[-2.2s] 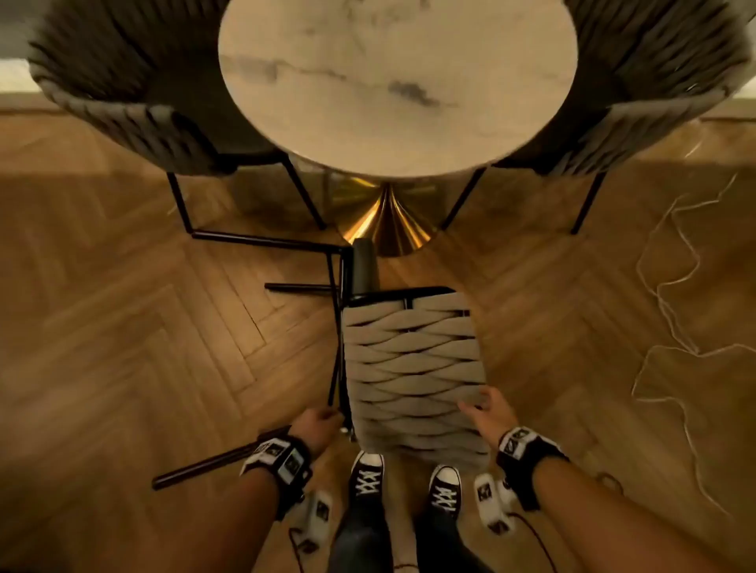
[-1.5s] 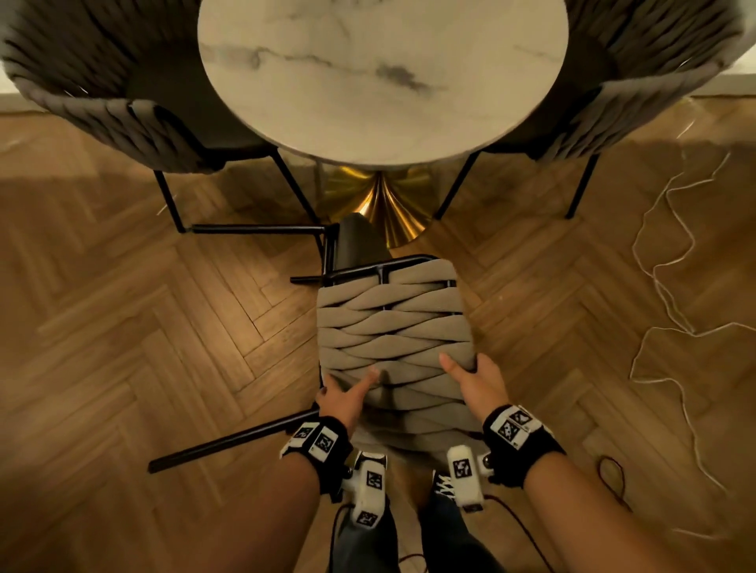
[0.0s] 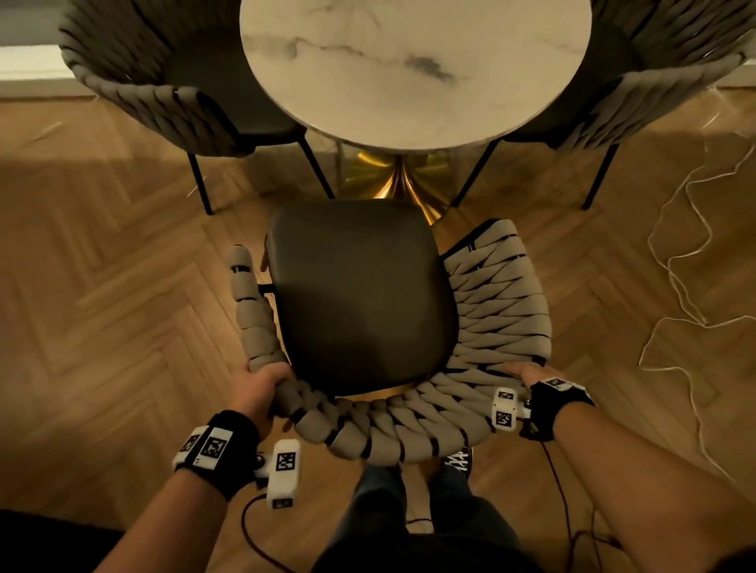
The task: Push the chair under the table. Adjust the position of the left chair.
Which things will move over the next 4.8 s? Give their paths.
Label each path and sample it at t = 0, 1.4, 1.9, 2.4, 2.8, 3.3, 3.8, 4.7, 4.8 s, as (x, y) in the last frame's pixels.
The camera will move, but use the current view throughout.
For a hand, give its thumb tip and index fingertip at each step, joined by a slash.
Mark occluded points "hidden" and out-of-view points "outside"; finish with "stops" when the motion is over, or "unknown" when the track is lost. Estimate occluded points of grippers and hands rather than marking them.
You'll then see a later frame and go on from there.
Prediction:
gray woven chair: (378, 331) (402, 280) (413, 261) (411, 252) (413, 253) (413, 255) (420, 261) stops
gray woven chair: (183, 73) (183, 73) (183, 73) (183, 73) (183, 73) (183, 73) (183, 73) (172, 43) (178, 46)
left hand: (291, 376)/(285, 365) (282, 287)/(282, 307) (291, 269)/(292, 270) (311, 260)/(292, 255) (312, 258)/(294, 254) (315, 258)/(298, 257) (229, 196)/(233, 209) (122, 90)/(122, 85) (129, 98)/(126, 83)
right hand: (499, 365)/(526, 373) (518, 308)/(521, 328) (518, 286)/(515, 310) (508, 284)/(526, 312) (507, 272)/(515, 304) (505, 272)/(519, 309) (332, 173)/(325, 169) (168, 100)/(181, 84) (179, 98)/(182, 87)

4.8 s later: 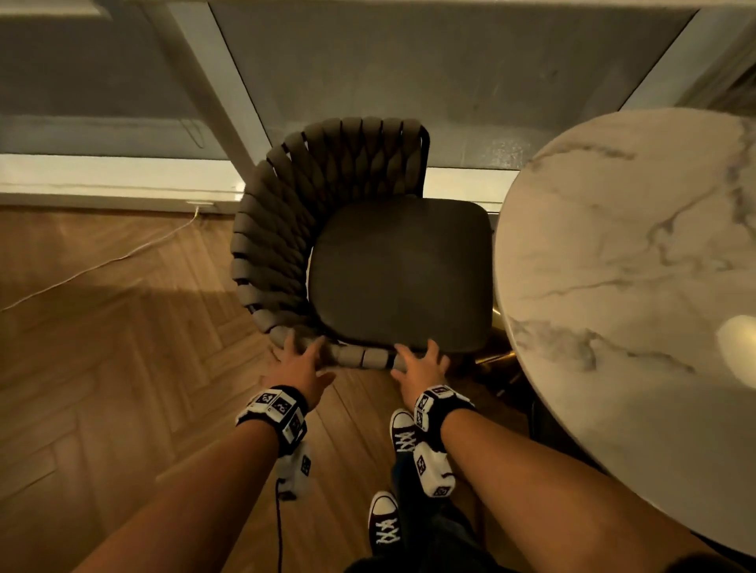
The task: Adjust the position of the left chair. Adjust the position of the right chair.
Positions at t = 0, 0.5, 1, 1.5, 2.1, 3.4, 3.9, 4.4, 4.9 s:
gray woven chair: (358, 254) (356, 237) (360, 228) (365, 238) (368, 245) stops
left hand: (334, 374)/(322, 340) (322, 340)/(325, 317) (330, 327)/(330, 309) (335, 339)/(334, 319) (337, 350)/(334, 329) unknown
right hand: (396, 373)/(394, 348) (418, 347)/(388, 325) (409, 337)/(395, 322) (403, 348)/(400, 333) (412, 360)/(404, 342) unknown

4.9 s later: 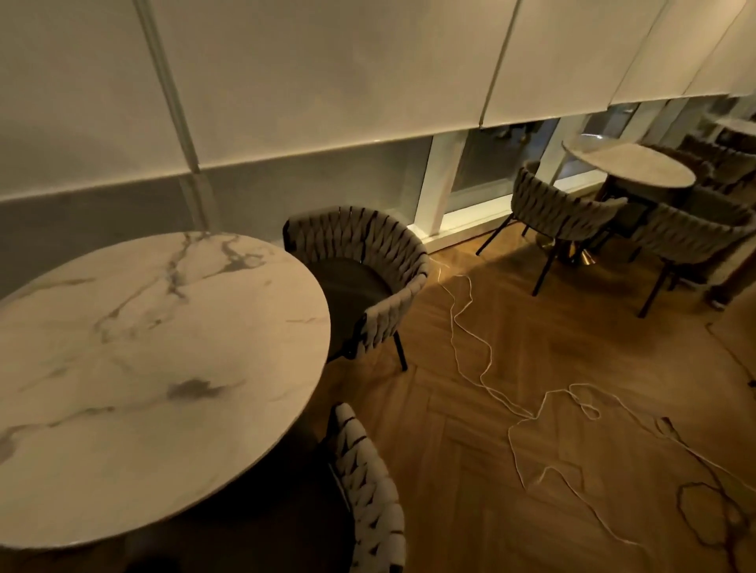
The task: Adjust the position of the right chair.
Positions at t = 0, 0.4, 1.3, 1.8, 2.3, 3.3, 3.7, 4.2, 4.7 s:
gray woven chair: (354, 281) (354, 281) (354, 281) (360, 263) stops

